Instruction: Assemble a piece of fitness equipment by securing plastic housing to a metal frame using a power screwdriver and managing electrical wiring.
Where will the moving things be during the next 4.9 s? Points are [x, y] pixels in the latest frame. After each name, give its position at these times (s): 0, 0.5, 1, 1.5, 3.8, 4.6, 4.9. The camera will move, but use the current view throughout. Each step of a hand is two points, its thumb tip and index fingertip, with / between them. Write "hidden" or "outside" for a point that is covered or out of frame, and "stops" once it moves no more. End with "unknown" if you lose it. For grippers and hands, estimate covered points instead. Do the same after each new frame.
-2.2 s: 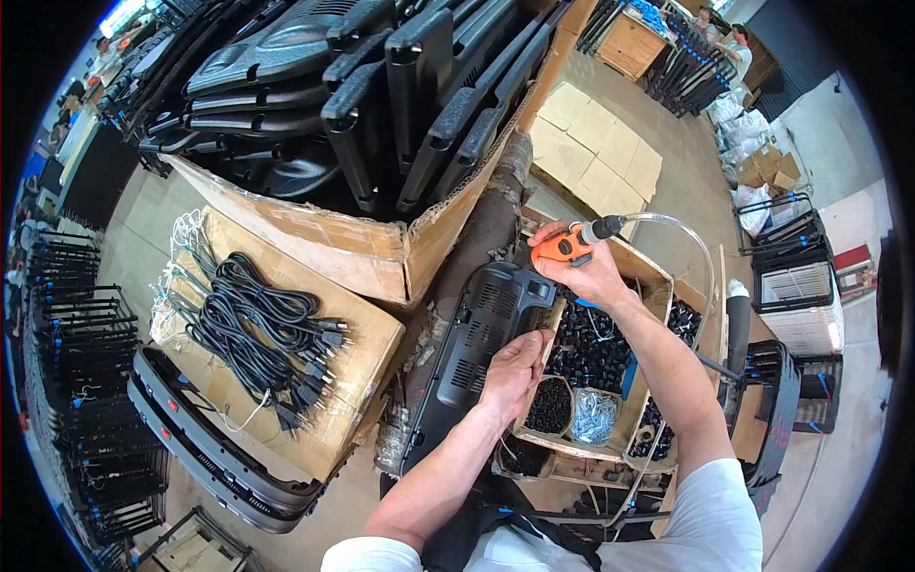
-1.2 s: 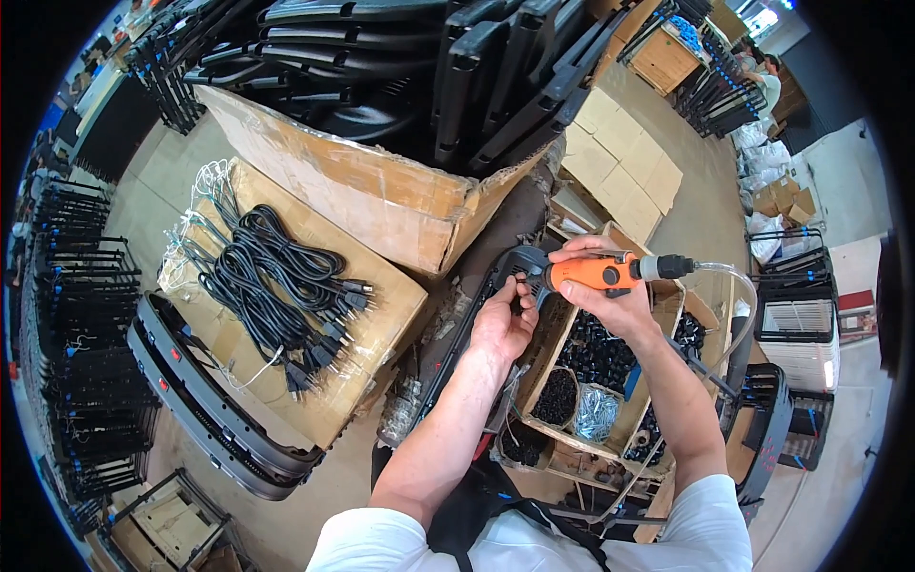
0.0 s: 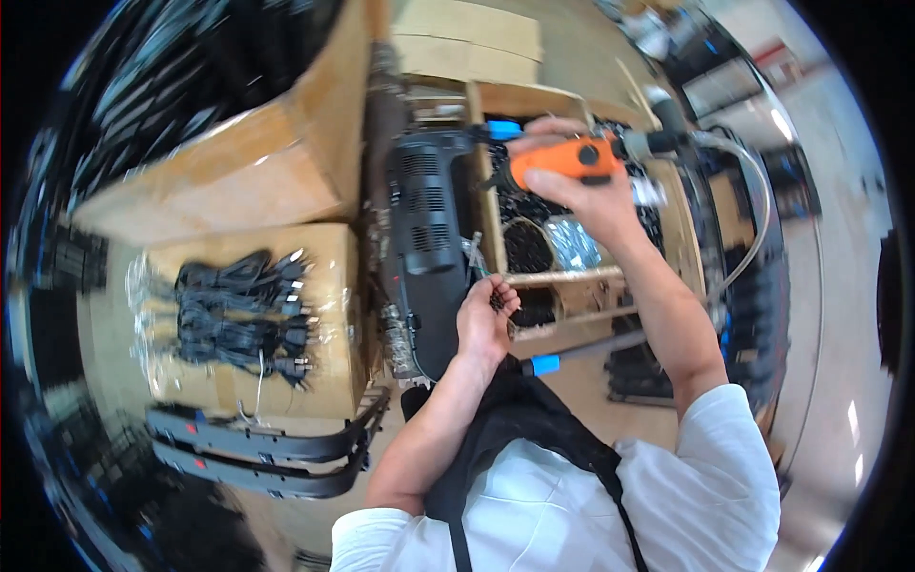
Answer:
orange power screwdriver: [568, 162] [695, 432] [593, 321] [594, 300] stops
metal frame with vented black plastic housing: [429, 229] [446, 239] [448, 235] [441, 262] hidden hidden hidden
black U-shaped metal frame with blue clips: hidden hidden hidden hidden hidden [750, 405] [749, 439]
left hand: [489, 279]/[498, 279] [571, 342]/[553, 338] [575, 350]/[539, 358] [578, 343]/[557, 337] [303, 440]/[304, 440] [529, 370]/[524, 372] [676, 390]/[669, 386]
right hand: [532, 178]/[535, 132] [678, 428]/[686, 417] [592, 326]/[585, 327] [585, 145]/[584, 132] [478, 452]/[480, 447] [745, 408]/[737, 414] [730, 441]/[722, 445]

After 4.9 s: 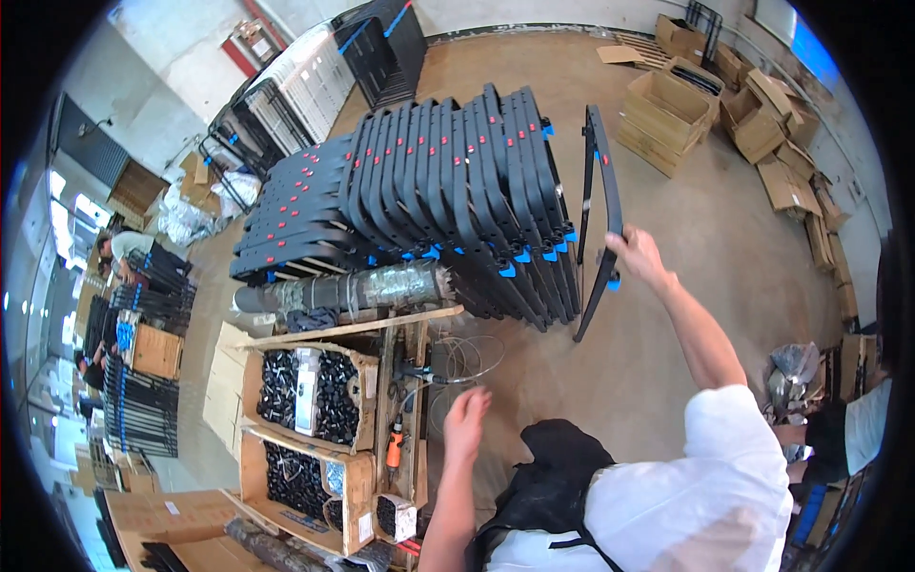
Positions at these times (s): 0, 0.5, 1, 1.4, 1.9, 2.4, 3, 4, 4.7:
black U-shaped metal frame with blue clips: [606, 200] [639, 293] [315, 408] [244, 375] [287, 399] [303, 409] [321, 449] stops
black pneumatic drill: [415, 372] [415, 372] [415, 372] [415, 372] [415, 372] [409, 368] [426, 363] [367, 271] [377, 275]
left hand: [481, 397]/[484, 391] [666, 367]/[655, 383] [379, 532]/[379, 527] outside outside outside [315, 438]/[318, 433] [356, 261]/[367, 258] [364, 259]/[379, 257]
right hand: [609, 238]/[618, 245] [607, 358]/[600, 365] [666, 302]/[649, 306] [424, 323]/[431, 324] [381, 368]/[388, 373] [413, 379]/[417, 362] [438, 364]/[442, 354] [381, 280]/[404, 276] [396, 291]/[408, 286]

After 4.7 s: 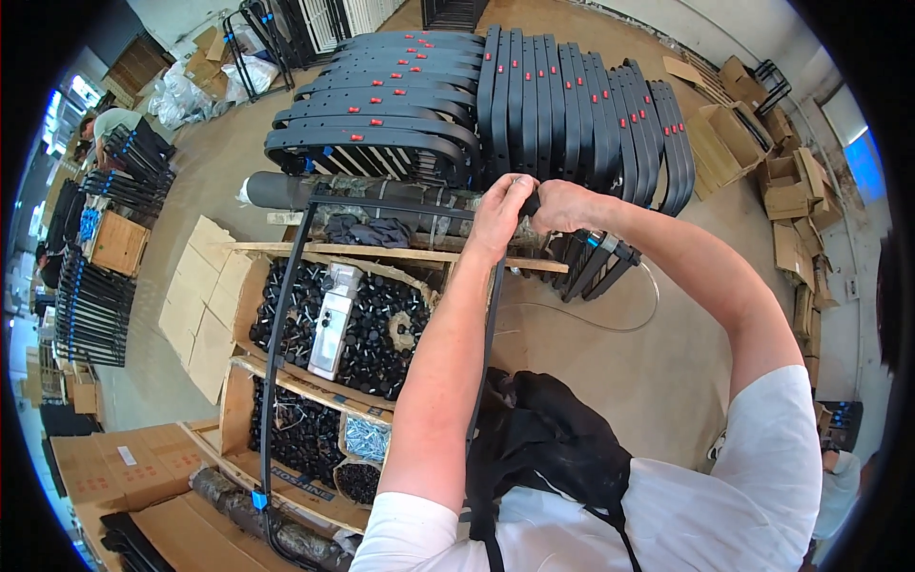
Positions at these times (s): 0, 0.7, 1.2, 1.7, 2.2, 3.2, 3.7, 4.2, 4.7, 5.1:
black pneumatic drill: [530, 204] [322, 166] [276, 171] [282, 173] [271, 165] [222, 375] [230, 375] [219, 382] [437, 438] [469, 455]
left hand: [526, 181]/[536, 185] [310, 147]/[325, 147] [261, 159]/[276, 158] [267, 162]/[281, 161] [256, 152]/[268, 153] [205, 363]/[214, 355] [211, 366]/[223, 356] [200, 369]/[211, 361] [417, 427]/[430, 414] [451, 446]/[458, 433]
right hand: [544, 231]/[552, 228] [342, 181]/[363, 181] [293, 179]/[307, 177] [298, 186]/[311, 184] [291, 178]/[298, 175] [243, 378]/[258, 367] [253, 381]/[264, 373] [244, 386]/[249, 375] [459, 442]/[483, 413] [491, 456]/[508, 431]

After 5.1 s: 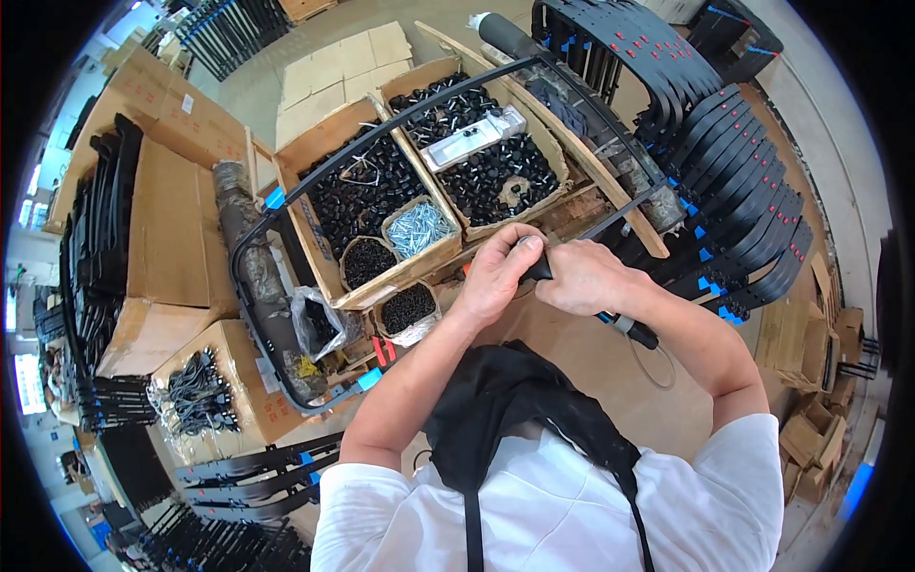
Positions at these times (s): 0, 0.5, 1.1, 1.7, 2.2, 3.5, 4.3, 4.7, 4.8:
black pneumatic drill: [539, 266] [541, 277] [550, 270] [382, 262] [328, 266] [322, 260] [333, 261] [335, 253] [337, 250]
left hand: [537, 241]/[545, 243] [540, 258]/[547, 255] [550, 245]/[556, 246] [348, 229]/[377, 241] [306, 242]/[317, 259] [305, 233]/[305, 257] [321, 242]/[312, 260] [323, 234]/[314, 253] [326, 233]/[315, 251]
right hand: [548, 288]/[571, 286] [544, 297]/[565, 289] [556, 296]/[562, 280] [405, 277]/[385, 234] [335, 276]/[318, 245] [331, 273]/[320, 250] [347, 275]/[336, 248] [351, 266]/[340, 236] [351, 263]/[339, 234]

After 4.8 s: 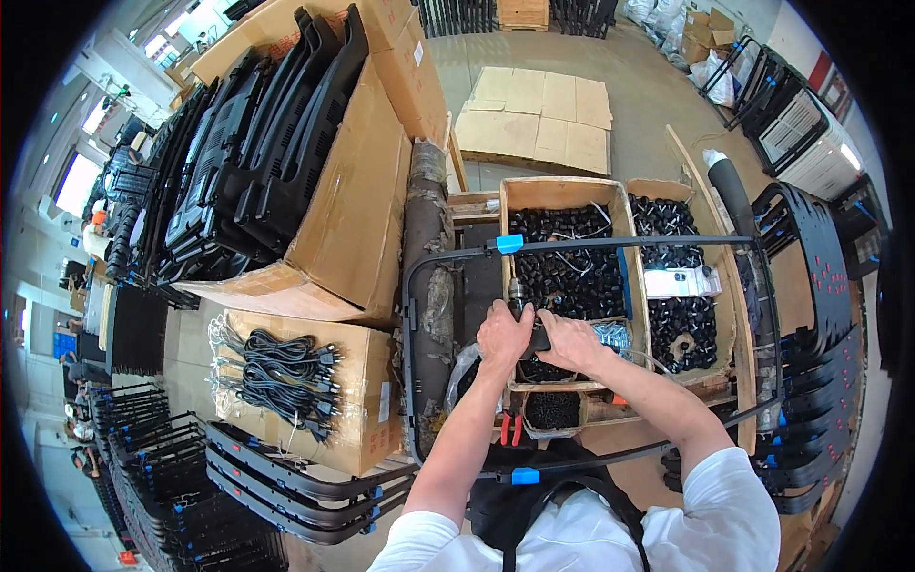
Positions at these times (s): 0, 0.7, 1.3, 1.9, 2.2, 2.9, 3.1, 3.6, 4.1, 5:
black pneumatic drill: [532, 330] [532, 323] [536, 319] [540, 330] [531, 423] [517, 524] [517, 518] [518, 512] [515, 515] [533, 519]
left hand: [529, 307]/[503, 314] [528, 298]/[502, 302] [535, 292]/[508, 296] [538, 303]/[509, 305] [529, 391]/[527, 389] [511, 495]/[511, 497] [509, 491]/[508, 491] [513, 487]/[508, 487] [511, 486]/[507, 486] [530, 492]/[526, 494]
right hand: [541, 352]/[544, 318] [538, 345]/[541, 302] [545, 343]/[537, 311] [548, 350]/[540, 318] [548, 445]/[540, 413] [527, 532]/[528, 505] [525, 527]/[527, 500] [526, 524]/[530, 493] [523, 526]/[522, 508] [540, 530]/[545, 503]

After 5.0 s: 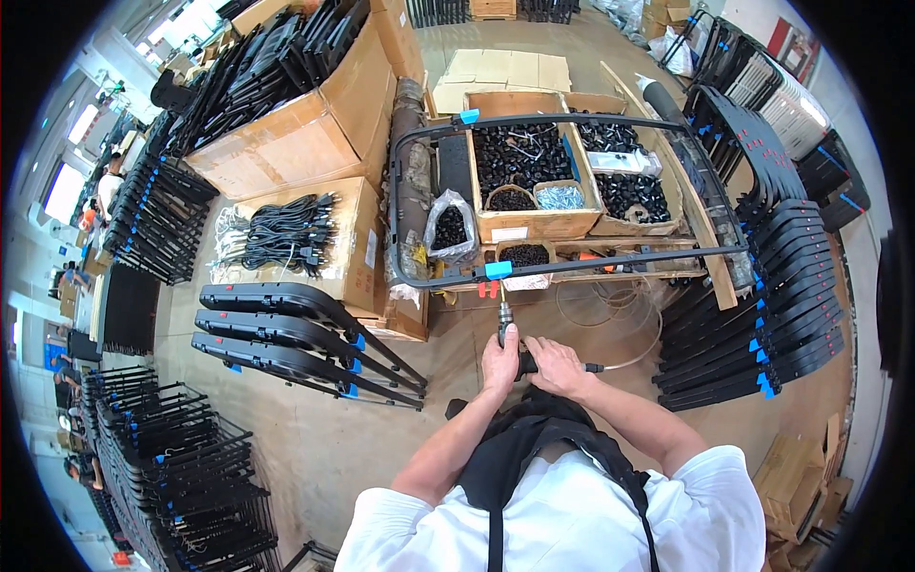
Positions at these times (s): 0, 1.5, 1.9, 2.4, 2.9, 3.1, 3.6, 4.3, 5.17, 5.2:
black pneumatic drill: [520, 357] [517, 351] [509, 358] [633, 313] [655, 267] [663, 259] stops
black threaded knob: hidden hidden hidden hidden hidden hidden [636, 181] [669, 126] stops
black threaded knob: hidden hidden hidden hidden hidden hidden hidden [709, 235] [743, 261] [743, 261]
left hand: [512, 326]/[510, 343] [510, 319]/[506, 334] [503, 330]/[508, 343] [609, 282]/[607, 279] [587, 225]/[585, 222] [585, 220]/[585, 219] [640, 176]/[640, 188] [673, 128]/[670, 123] stops
right hand: [530, 377]/[529, 340] [529, 368]/[522, 339] [525, 378]/[520, 352] [632, 340]/[644, 317] [654, 293]/[665, 275] [670, 305]/[665, 298] [620, 228]/[619, 233] [710, 237]/[706, 234] [742, 266]/[744, 260] [743, 267]/[745, 260]

